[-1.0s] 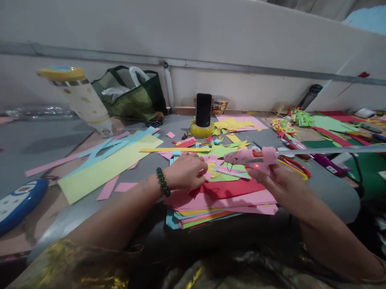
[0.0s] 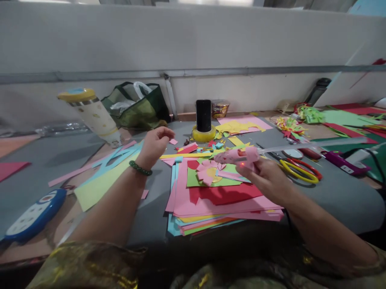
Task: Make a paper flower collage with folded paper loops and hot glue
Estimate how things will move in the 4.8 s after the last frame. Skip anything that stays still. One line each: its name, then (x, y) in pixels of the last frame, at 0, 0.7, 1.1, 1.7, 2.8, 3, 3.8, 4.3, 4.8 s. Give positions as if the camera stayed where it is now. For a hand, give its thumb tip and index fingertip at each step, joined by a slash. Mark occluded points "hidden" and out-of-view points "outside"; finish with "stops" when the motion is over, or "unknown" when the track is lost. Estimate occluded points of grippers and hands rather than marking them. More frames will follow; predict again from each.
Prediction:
pink hot glue gun: (241, 157) (225, 165) (234, 160) (347, 130) (334, 154) stops
short red paper strip: (188, 148) (188, 148) (188, 148) (188, 148) (188, 148) (193, 146) (170, 140) (174, 143) (178, 146)
left hand: (167, 139)/(175, 137) (198, 172)/(205, 176) (200, 172)/(204, 176) (199, 169)/(203, 176) (185, 148)/(182, 149) (189, 153)/(186, 150) (177, 139)/(173, 135) (190, 145)/(188, 149) (188, 141)/(185, 143)
right hand: (234, 164)/(243, 175) (225, 171)/(232, 176) (232, 168)/(239, 175) (321, 133)/(332, 147) unknown

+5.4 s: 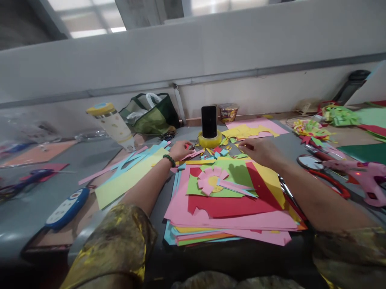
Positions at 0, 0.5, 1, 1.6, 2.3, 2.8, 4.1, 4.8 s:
green forked paper ribbon: hidden hidden hidden hidden hidden hidden (239, 150) (226, 154)
long yellow paper strip: (191, 162) (191, 162) (191, 162) (191, 162) (199, 156) (179, 159) stops
short pink paper strip: (192, 154) (191, 145) (184, 141) (189, 156) hidden hidden hidden hidden
left hand: (194, 153)/(192, 150) (196, 150)/(191, 154) (192, 147)/(185, 149) (198, 152)/(195, 153) (201, 146)/(198, 149) (198, 145)/(196, 146) (227, 159)/(226, 143) (223, 157)/(223, 161)
right hand: (240, 146)/(237, 149) (240, 146)/(238, 149) (242, 146)/(240, 149) (244, 147)/(242, 150) (240, 159)/(234, 160) (244, 151)/(239, 154) (235, 146)/(233, 140) (223, 150)/(223, 141)

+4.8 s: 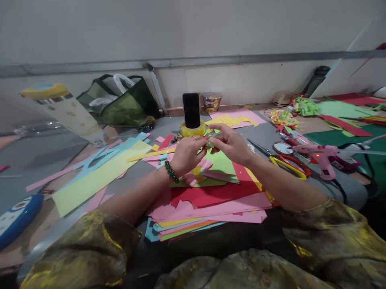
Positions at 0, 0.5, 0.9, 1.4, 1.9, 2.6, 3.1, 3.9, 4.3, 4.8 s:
green forked paper ribbon: (209, 144) (198, 131) (173, 115) (203, 139) (207, 179) (208, 180) (203, 181) (203, 182) (212, 189) (212, 189)
left hand: (207, 147)/(206, 151) (203, 128)/(196, 138) (173, 115)/(174, 115) (210, 146)/(210, 151) (190, 179)/(191, 184) (192, 181)/(190, 188) (189, 182)/(189, 189) (191, 181)/(195, 188) (192, 181)/(199, 186) (194, 179)/(201, 183)
right hand: (206, 140)/(206, 131) (205, 143)/(210, 152) (252, 121)/(256, 108) (213, 154)/(204, 156) (213, 186)/(207, 188) (214, 189)/(206, 192) (209, 186)/(205, 189) (208, 186)/(207, 192) (238, 157)/(224, 162) (214, 174)/(214, 179)

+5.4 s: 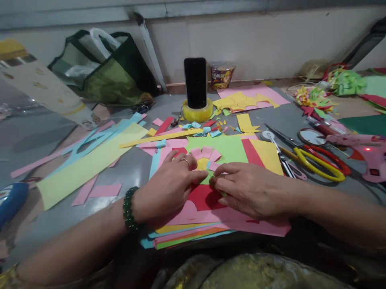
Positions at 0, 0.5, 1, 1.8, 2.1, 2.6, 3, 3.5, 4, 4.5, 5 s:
green forked paper ribbon: (210, 178) (215, 182) (222, 186) (223, 185) (222, 186) (219, 183) (219, 183) (219, 183) (214, 186) (216, 181) (216, 190)
left hand: (196, 178)/(205, 182) (190, 176)/(202, 180) (191, 177)/(201, 182) (192, 178)/(196, 185) (192, 176)/(196, 185) (191, 167)/(196, 165) (189, 156)/(183, 144) (191, 155)/(185, 140) (194, 158)/(191, 145) (194, 158)/(192, 146) (202, 162)/(200, 135)
right hand: (215, 201)/(218, 198) (216, 192)/(221, 196) (220, 180)/(222, 186) (222, 181)/(225, 189) (223, 182)/(227, 190) (240, 138)/(245, 156) (227, 168)/(235, 162) (222, 173)/(229, 166) (217, 180)/(227, 160) (217, 169)/(225, 157) (212, 166)/(213, 142)

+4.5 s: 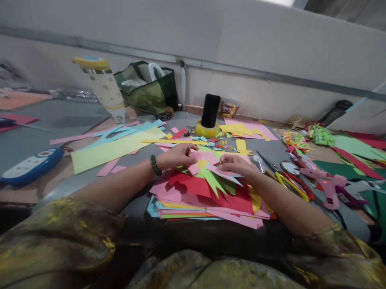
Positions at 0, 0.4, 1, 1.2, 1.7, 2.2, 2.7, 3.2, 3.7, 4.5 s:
pink paper flower with yellow center: (203, 165) (206, 163) (222, 155) (247, 134) (224, 149) (213, 159) (208, 166) (210, 165) stops
green forked paper ribbon: (212, 182) (211, 187) (214, 182) (268, 172) (206, 164) (195, 180) (208, 186) (209, 186) (208, 190) (206, 192)
left hand: (200, 160)/(198, 153) (207, 160)/(207, 145) (202, 137)/(213, 153) (210, 155)/(213, 158) (204, 189)/(194, 190) (216, 166)/(207, 163) (200, 152)/(197, 137) (206, 155)/(208, 156) (219, 179)/(208, 177) (217, 181)/(210, 177)
right hand: (216, 169)/(222, 163) (213, 166)/(215, 152) (227, 159)/(226, 147) (248, 146)/(239, 134) (228, 159)/(225, 148) (219, 160)/(219, 148) (218, 156)/(222, 149) (225, 147)/(225, 155) (215, 153)/(218, 158) (220, 149)/(224, 155)

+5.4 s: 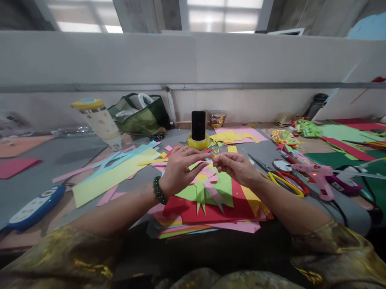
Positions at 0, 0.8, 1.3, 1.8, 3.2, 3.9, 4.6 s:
long yellow paper strip: (165, 161) (165, 161) (165, 161) (165, 161) (175, 158) stops
light blue paper loop: hidden hidden (196, 152) (196, 152) (196, 152) (204, 125) (185, 136)
left hand: (209, 161)/(210, 158) (211, 177)/(208, 187) unknown
right hand: (219, 157)/(214, 163) (225, 158)/(214, 162) (246, 132)/(245, 130) (239, 138)/(234, 140) (202, 153)/(209, 155) (199, 128)/(203, 126) (184, 132)/(183, 133)

